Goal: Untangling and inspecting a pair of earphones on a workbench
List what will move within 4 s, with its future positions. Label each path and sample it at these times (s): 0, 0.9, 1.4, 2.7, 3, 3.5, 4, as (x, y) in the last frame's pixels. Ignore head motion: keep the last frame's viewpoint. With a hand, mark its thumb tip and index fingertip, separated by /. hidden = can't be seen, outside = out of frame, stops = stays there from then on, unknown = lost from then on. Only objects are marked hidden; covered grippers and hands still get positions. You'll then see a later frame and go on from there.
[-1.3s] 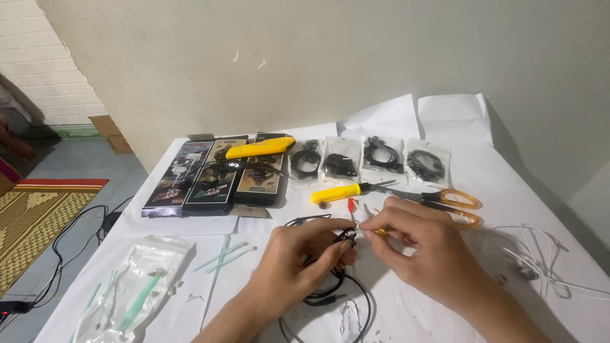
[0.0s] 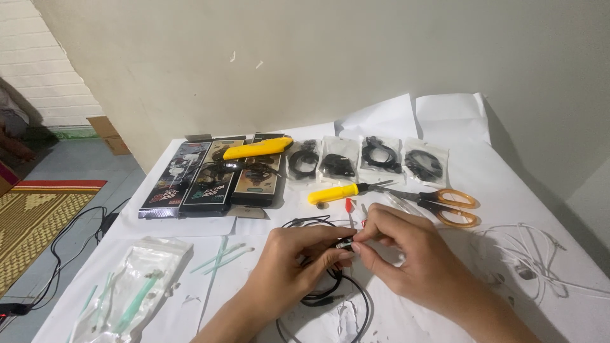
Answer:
thin metal tool: hidden hidden hidden (384, 243) (370, 234) (384, 242) (361, 237)
right hand: (358, 245)/(367, 250) (358, 243)/(364, 249) (358, 243)/(363, 250) (355, 241)/(364, 248) (352, 244)/(359, 239) (355, 240)/(365, 242) (352, 248)/(358, 238)

